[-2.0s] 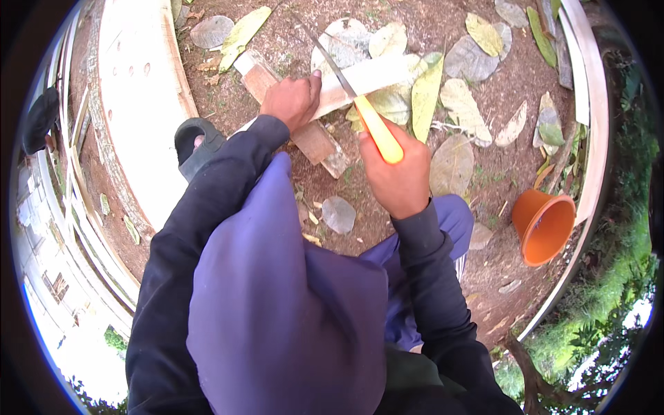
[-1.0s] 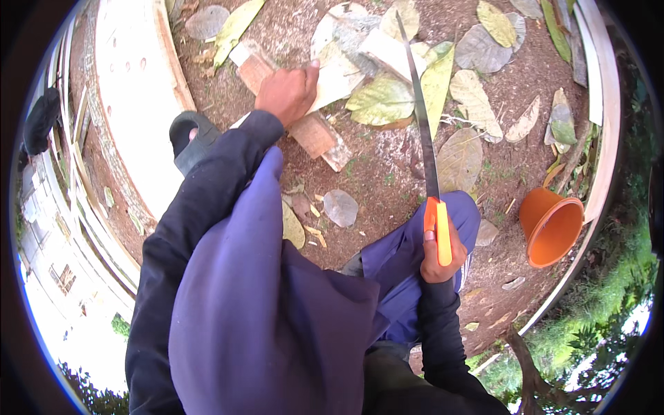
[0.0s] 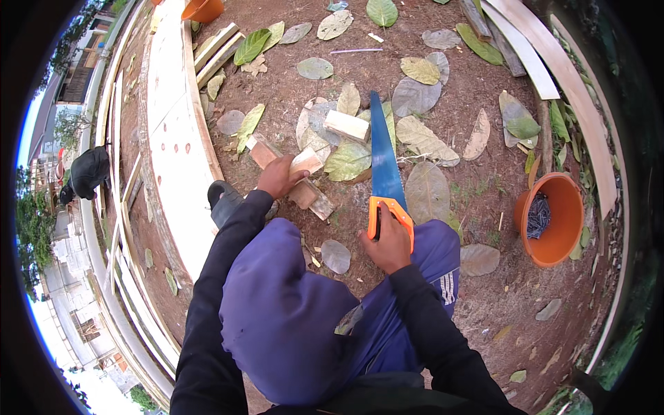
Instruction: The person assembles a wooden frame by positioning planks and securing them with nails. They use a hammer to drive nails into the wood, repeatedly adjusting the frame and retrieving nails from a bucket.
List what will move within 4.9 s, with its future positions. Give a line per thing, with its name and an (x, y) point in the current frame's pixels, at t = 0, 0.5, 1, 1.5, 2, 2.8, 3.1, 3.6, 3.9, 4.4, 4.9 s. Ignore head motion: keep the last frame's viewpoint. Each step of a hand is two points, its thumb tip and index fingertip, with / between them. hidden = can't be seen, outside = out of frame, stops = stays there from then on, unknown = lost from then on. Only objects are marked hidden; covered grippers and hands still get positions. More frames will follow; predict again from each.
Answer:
hand saw with orange handle: (386, 174) (382, 164) (356, 158) stops
short pale wooden plank: (282, 174) (265, 193) (277, 194) (246, 202) (339, 323) outside outside outside outside outside outside
left hand: (308, 173)/(293, 158) (292, 217)/(272, 201) (262, 199)/(279, 195) (207, 195)/(228, 202) (340, 298)/(335, 302) outside outside outside outside outside outside
right hand: (363, 234)/(384, 202) (375, 215)/(394, 187) (365, 235)/(372, 214) (339, 365)/(368, 353) outside outside outside outside outside outside outside

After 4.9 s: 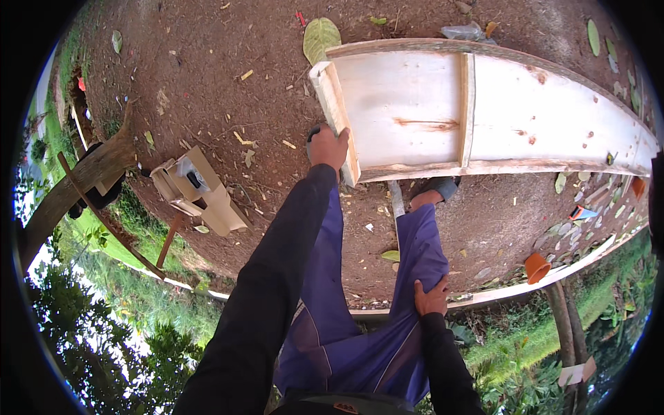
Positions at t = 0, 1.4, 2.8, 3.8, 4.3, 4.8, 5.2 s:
short pale wooden plank: (336, 122) (361, 106) (362, 125) (353, 115) (348, 118) stops
left hand: (348, 131)/(330, 134) (381, 120)/(364, 109) (359, 127)/(368, 117) (372, 135)/(349, 120) (359, 136)/(347, 123) (354, 134)/(349, 122) (358, 142)/(343, 134)

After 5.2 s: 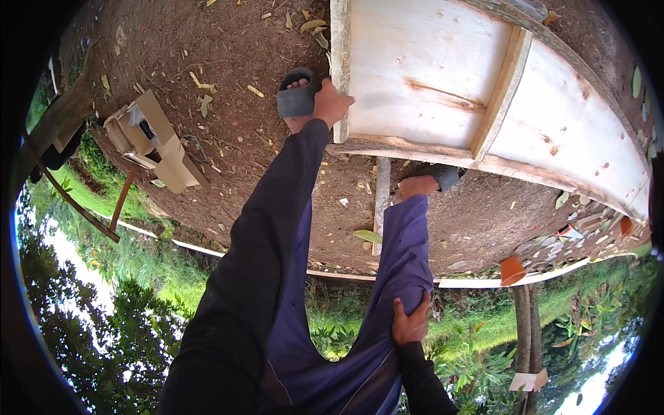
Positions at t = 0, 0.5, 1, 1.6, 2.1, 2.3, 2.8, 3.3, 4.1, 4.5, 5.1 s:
short pale wooden plank: (340, 64) (342, 61) (343, 51) (340, 62) stops
left hand: (351, 98)/(332, 85) (350, 96)/(339, 88) (361, 110)/(339, 97) (283, 170)/(285, 164) (305, 273)/(284, 230) (413, 287)/(400, 239) (532, 356)/(528, 328) (540, 240)/(539, 227) (596, 266)/(596, 255) (609, 257)/(609, 250) (637, 271)/(636, 267)
right hand: (398, 301)/(429, 292) (395, 300)/(426, 291) (395, 298)/(428, 289) (376, 297)/(416, 286) (413, 319)/(431, 298) (446, 338)/(447, 319) (438, 332)/(437, 326) (542, 335)/(540, 327) (554, 296)/(550, 293) (593, 298)/(591, 294) (594, 286)/(591, 284)

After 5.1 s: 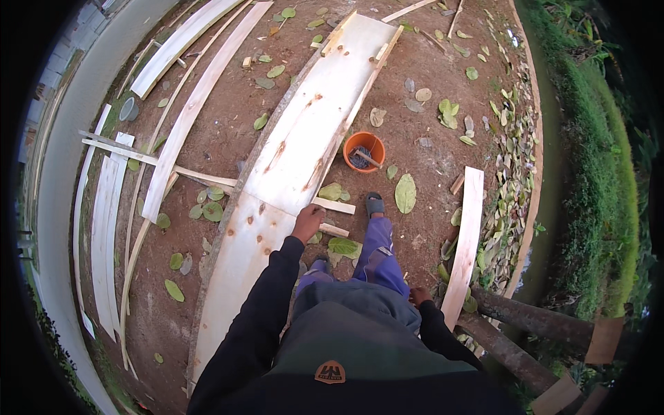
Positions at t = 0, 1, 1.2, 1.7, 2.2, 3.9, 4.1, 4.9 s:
orange bucket with wire handle: (364, 153) (362, 163) (356, 196) (294, 319) (267, 364) (273, 359) stops
hatchet-style hammer with wooden handle: (367, 159) (367, 159) (366, 202) (301, 321) (275, 365) (288, 348) (287, 336) (274, 350)
left hand: (321, 214)/(320, 214) (420, 259)/(417, 281) (406, 265)/(408, 286) (372, 285)/(388, 287) (342, 298)/(351, 289) (320, 402)/(326, 407) (320, 400)/(325, 403) (279, 350)/(276, 349)
right hand: (406, 290)/(407, 291) (371, 172)/(371, 167) (355, 205)/(357, 198) (296, 321)/(295, 316) (264, 370)/(265, 367) (273, 356)/(272, 349) (288, 350)/(285, 342) (274, 365)/(275, 365)

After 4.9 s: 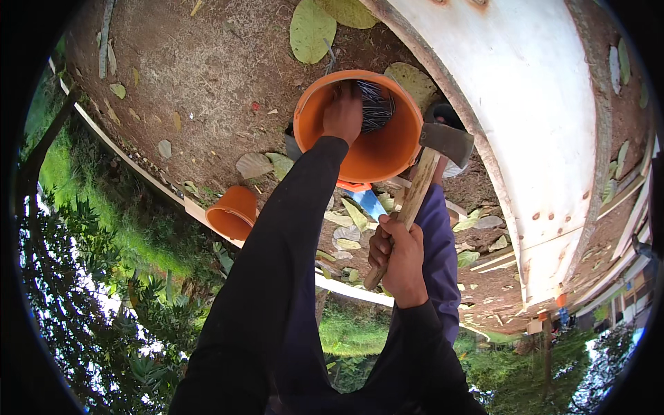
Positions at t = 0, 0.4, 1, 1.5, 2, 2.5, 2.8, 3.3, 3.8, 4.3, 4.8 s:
hatchet-style hammer with wooden handle: (415, 197) (425, 192) (418, 195) (413, 194) (410, 194) (406, 195) (406, 195) (405, 195) (405, 195) (411, 193) (457, 233)
handful of nails: hidden hidden (360, 139) (362, 133) (363, 127) (365, 120) (368, 121) (353, 115) (356, 129) (361, 151) (368, 189)
left hand: (355, 105)/(357, 91) (351, 105)/(349, 99) (361, 139)/(364, 144) (361, 122)/(360, 115) (366, 118)/(373, 102) (368, 125)/(373, 121) (369, 126)/(374, 124) (360, 115)/(360, 115) (364, 122)/(367, 115) (365, 118)/(357, 120) (377, 201)/(373, 213)
right hand: (382, 218)/(386, 231) (399, 214)/(398, 230) (393, 212)/(392, 221) (389, 211)/(390, 226) (386, 211)/(388, 227) (384, 213)/(387, 227) (383, 213)/(387, 226) (382, 211)/(387, 226) (383, 212)/(387, 227) (384, 206)/(391, 223) (429, 252)/(423, 261)

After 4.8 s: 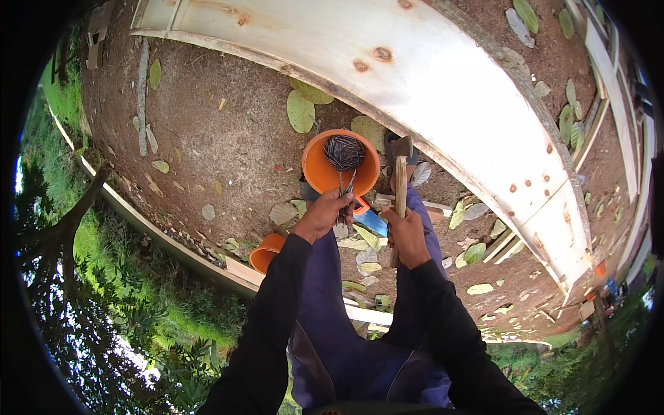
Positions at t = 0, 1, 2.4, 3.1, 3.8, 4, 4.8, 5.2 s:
hatchet-style hammer with wooden handle: (400, 194) (148, 386) hidden hidden hidden hidden outside outside
handful of nails: (347, 187) (186, 391) hidden hidden hidden hidden outside outside
left hand: (353, 192)/(353, 199) (182, 396)/(193, 392) unknown
right hand: (386, 209)/(388, 218) (173, 405)/(164, 384) unknown

